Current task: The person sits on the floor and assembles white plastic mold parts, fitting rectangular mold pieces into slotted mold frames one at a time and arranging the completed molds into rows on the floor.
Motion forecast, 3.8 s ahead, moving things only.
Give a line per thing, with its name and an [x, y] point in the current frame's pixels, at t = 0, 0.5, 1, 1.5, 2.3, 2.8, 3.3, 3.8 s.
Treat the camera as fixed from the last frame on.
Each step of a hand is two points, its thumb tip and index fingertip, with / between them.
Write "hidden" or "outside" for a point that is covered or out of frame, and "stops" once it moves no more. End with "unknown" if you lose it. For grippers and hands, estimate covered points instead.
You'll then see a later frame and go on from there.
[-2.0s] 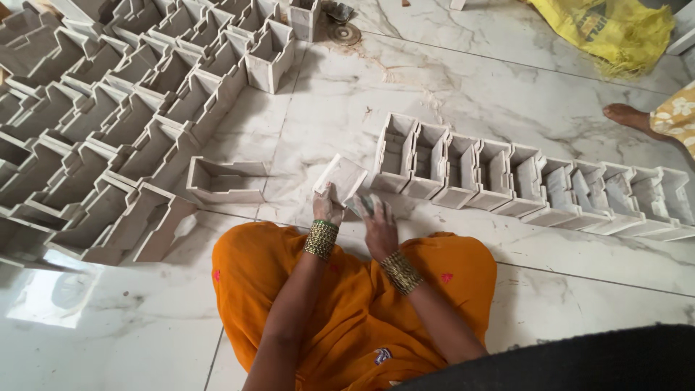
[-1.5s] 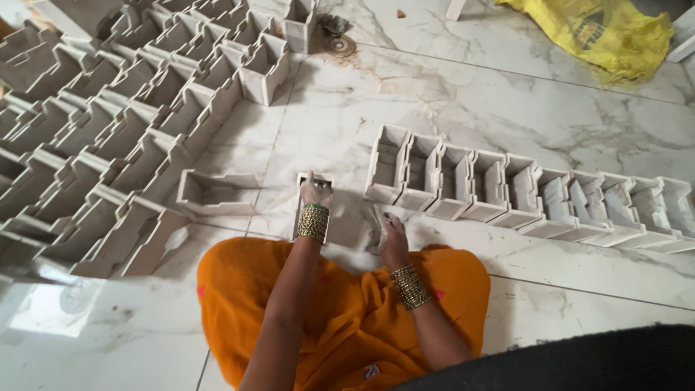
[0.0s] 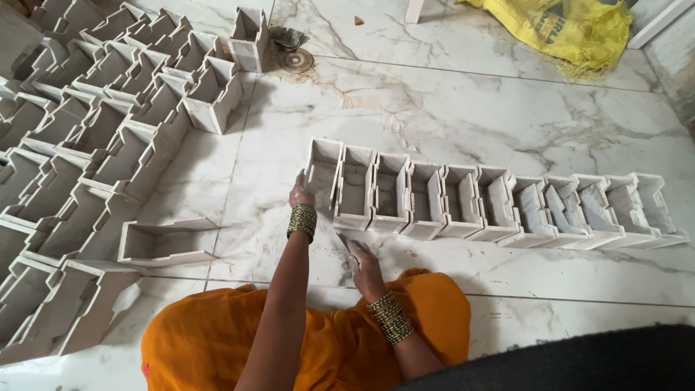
white U-shaped mold piece: [166, 242] [166, 242] [168, 233] [204, 222] [276, 221] [307, 243] [326, 261] [315, 244]
gray sandpaper piece: [349, 249] [351, 242] [350, 239] [351, 240] [348, 237] [320, 257] [344, 247] [321, 261]
left hand: [303, 186]/[302, 154] [265, 188]/[223, 163] [245, 198]/[226, 196] [223, 210]/[222, 213] [249, 172]/[258, 174] [284, 188]/[291, 198] [325, 205]/[325, 208] [304, 195]/[306, 197]
right hand: [350, 255]/[346, 235] [351, 248]/[347, 227] [350, 244]/[343, 220] [353, 245]/[344, 222] [355, 243]/[344, 219] [331, 260]/[309, 247] [356, 251]/[329, 231] [333, 267]/[313, 249]

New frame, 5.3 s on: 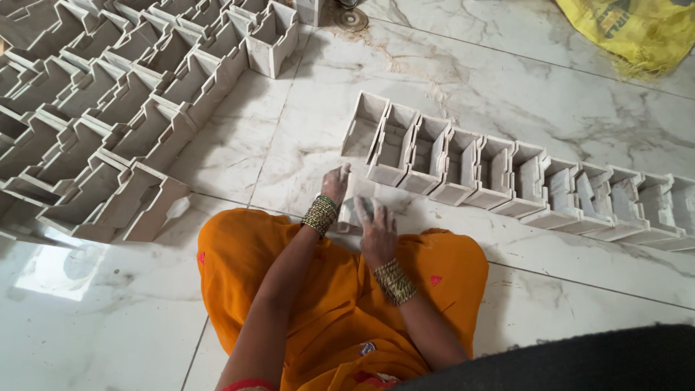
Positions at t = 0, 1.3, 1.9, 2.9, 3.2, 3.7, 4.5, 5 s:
white U-shaped mold piece: [357, 202] [342, 186] [346, 188] [340, 174] [352, 158] [360, 144] stops
gray sandpaper piece: [365, 209] [362, 214] [364, 171] [386, 209] [387, 213] [383, 212] [374, 215] [382, 215]
left hand: [356, 156]/[355, 159] [328, 135]/[343, 138] [342, 146]/[350, 145] [348, 170]/[346, 159] [357, 168]/[355, 162] [359, 153]/[362, 143] [361, 154]/[362, 152] [323, 142]/[342, 115]
right hand: [373, 216]/[356, 190] [376, 223]/[360, 194] [368, 177]/[357, 147] [394, 217]/[387, 193] [392, 216]/[388, 198] [387, 216]/[384, 199] [379, 221]/[374, 203] [382, 216]/[377, 197]

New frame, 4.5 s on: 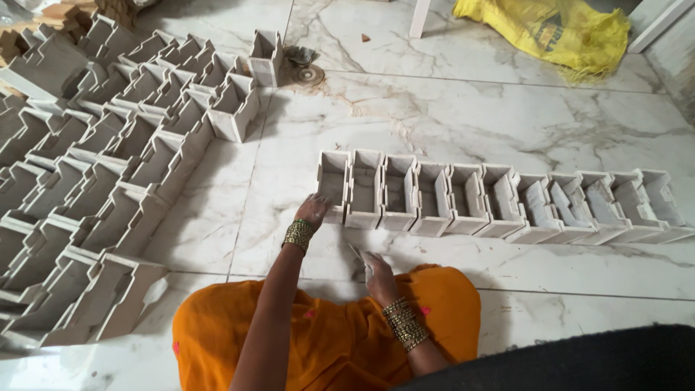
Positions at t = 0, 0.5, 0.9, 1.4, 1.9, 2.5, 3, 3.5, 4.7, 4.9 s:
white U-shaped mold piece with slot: [123, 295] [123, 295] [107, 296] [171, 251] [250, 232] [305, 247] [302, 248] [305, 254] stops
gray sandpaper piece: [358, 257] [366, 256] [365, 260] [365, 260] [363, 257] [348, 247] [332, 261] [326, 240] [328, 267] [327, 239]
left hand: [335, 199]/[337, 196] [296, 194]/[309, 166] [150, 231]/[122, 235] [232, 272]/[215, 245] [282, 227]/[274, 211] [322, 210]/[314, 214] [305, 194]/[304, 212] [326, 204]/[317, 218] stops
right hand: [364, 263]/[357, 245] [367, 257]/[358, 238] [362, 260]/[358, 242] [362, 260]/[358, 246] [364, 259]/[360, 241] [355, 255]/[337, 234] [351, 269]/[323, 251] [336, 244]/[317, 228] [337, 275]/[314, 255] [334, 241]/[311, 224]

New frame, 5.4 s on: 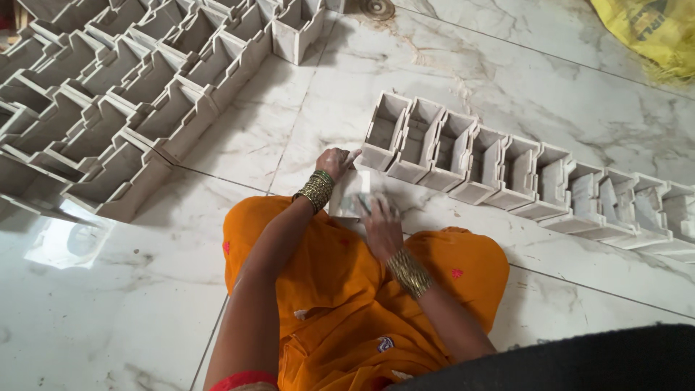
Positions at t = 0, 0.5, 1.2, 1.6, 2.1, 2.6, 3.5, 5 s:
white U-shaped mold piece with slot: [351, 193] [352, 194] [353, 189] [351, 190] [348, 173] [344, 187] [363, 202] [300, 171]
gray sandpaper piece: [367, 203] [360, 222] [363, 220] [370, 181] [390, 217] [374, 202] [374, 213] [399, 196]
left hand: [367, 146]/[352, 163] [363, 143]/[350, 163] [365, 141]/[352, 159] [367, 143]/[355, 160] [341, 138]/[328, 160] [364, 170]/[348, 144] [380, 170]/[365, 179] [332, 162]/[325, 146]
right hand: [363, 215]/[352, 190] [373, 231]/[354, 209] [377, 228]/[358, 207] [376, 191]/[356, 166] [397, 233]/[386, 208] [382, 213]/[371, 191] [379, 220]/[367, 197] [404, 214]/[401, 185]

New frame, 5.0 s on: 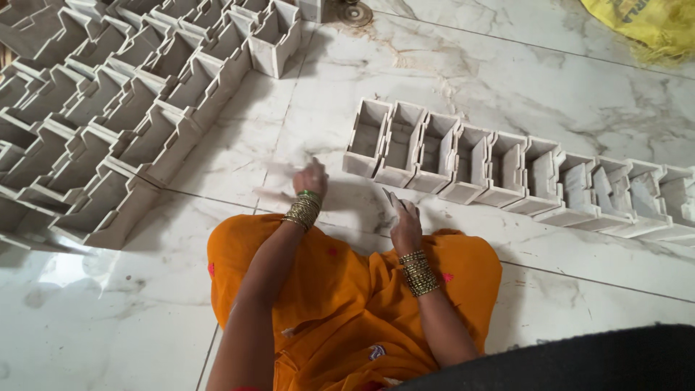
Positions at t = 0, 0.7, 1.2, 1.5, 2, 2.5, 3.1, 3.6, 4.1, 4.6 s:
white U-shaped mold piece: [369, 129] [369, 129] [369, 129] [369, 129] [369, 129] [369, 129] [369, 126] [375, 103] [379, 96] [380, 96]
white U-shaped mold piece: [364, 148] [364, 148] [364, 148] [364, 148] [364, 148] [364, 148] [363, 144] [368, 120] [372, 114] [375, 113]
white U-shaped mold piece with slot: [289, 182] [308, 151] [330, 127] [337, 127] [337, 125] [337, 125] [337, 125] [335, 101] [335, 96] [348, 92]
gray sandpaper piece: [390, 200] [387, 204] [384, 212] [379, 214] [508, 209] [496, 209] [484, 208] [490, 188] [496, 180] [502, 172]
white rectangular mold box: [401, 144] [401, 144] [401, 144] [401, 144] [401, 144] [401, 144] [402, 141] [406, 119] [408, 113] [412, 112]
white rectangular mold box: [435, 153] [435, 153] [435, 153] [435, 153] [435, 153] [435, 153] [433, 152] [436, 134] [436, 132] [442, 127]
white rectangular mold box: [469, 164] [469, 164] [469, 164] [469, 164] [469, 164] [469, 164] [468, 164] [469, 146] [470, 144] [477, 136]
white rectangular mold box: [505, 169] [505, 169] [505, 169] [505, 169] [505, 169] [505, 169] [511, 165] [513, 144] [513, 136] [517, 127]
white rectangular mold box: [540, 176] [540, 176] [540, 176] [540, 176] [540, 176] [540, 176] [548, 172] [550, 150] [549, 142] [551, 138]
left hand: [322, 171]/[313, 155] [276, 139]/[282, 155] [306, 128]/[311, 112] [314, 132]/[321, 114] [341, 136]/[304, 121] [391, 190]/[334, 147] [400, 181]/[332, 148] [403, 158]/[339, 126] [335, 132]/[300, 128] [353, 96]/[318, 80]
right hand: [397, 217]/[391, 188] [395, 216]/[387, 189] [388, 219]/[383, 200] [381, 221]/[376, 201] [500, 202]/[535, 187] [581, 241]/[600, 245] [507, 190]/[534, 187] [516, 168]/[549, 176] [482, 168]/[520, 171] [499, 160]/[537, 167]

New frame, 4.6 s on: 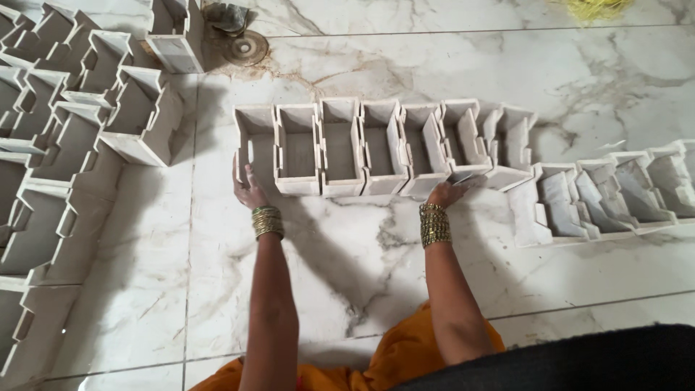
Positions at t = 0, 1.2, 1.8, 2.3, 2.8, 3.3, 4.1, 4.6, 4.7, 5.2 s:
white U-shaped mold piece: [296, 139] [297, 113] [297, 113] [297, 113] [297, 113] [297, 113] [297, 113] [301, 120] [301, 116] [298, 100]
white U-shaped mold piece: [298, 162] [300, 136] [300, 136] [300, 136] [300, 136] [300, 136] [300, 136] [305, 144] [305, 140] [301, 123]
white U-shaped mold piece with slot: [255, 147] [257, 124] [257, 124] [257, 124] [257, 124] [257, 124] [257, 124] [263, 129] [263, 125] [260, 107]
gray sandpaper piece: [462, 179] [444, 254] [450, 253] [444, 241] hidden hidden hidden [440, 221] stops
white rectangular mold box: [341, 147] [339, 117] [339, 117] [339, 117] [339, 117] [339, 117] [339, 117] [340, 123] [340, 119] [337, 102]
white rectangular mold box: [382, 148] [378, 114] [378, 114] [378, 114] [378, 114] [378, 114] [378, 114] [379, 118] [379, 115] [375, 98]
white rectangular mold box: [424, 149] [418, 115] [418, 115] [418, 115] [418, 115] [418, 115] [418, 115] [415, 114] [415, 109] [412, 94]
white rectangular mold box: [466, 141] [457, 108] [457, 108] [457, 108] [457, 108] [457, 108] [457, 108] [456, 106] [455, 102] [450, 87]
white rectangular mold box: [508, 147] [505, 128] stops
left hand: [264, 146]/[215, 137] [351, 270]/[361, 242] [421, 306]/[438, 288] [257, 237]/[260, 195] outside/[314, 377] [247, 265]/[233, 227] [263, 124]/[246, 106] [299, 144]/[278, 123] [293, 143]/[277, 119] [284, 123]/[275, 104]
right hand: [454, 167]/[497, 165] [450, 258]/[452, 222] [454, 258]/[465, 222] [445, 242]/[457, 203] [391, 268]/[386, 231] [353, 230]/[346, 203] [414, 185]/[411, 153] [391, 131]/[440, 92] [391, 127]/[439, 93] [422, 97]/[433, 65]

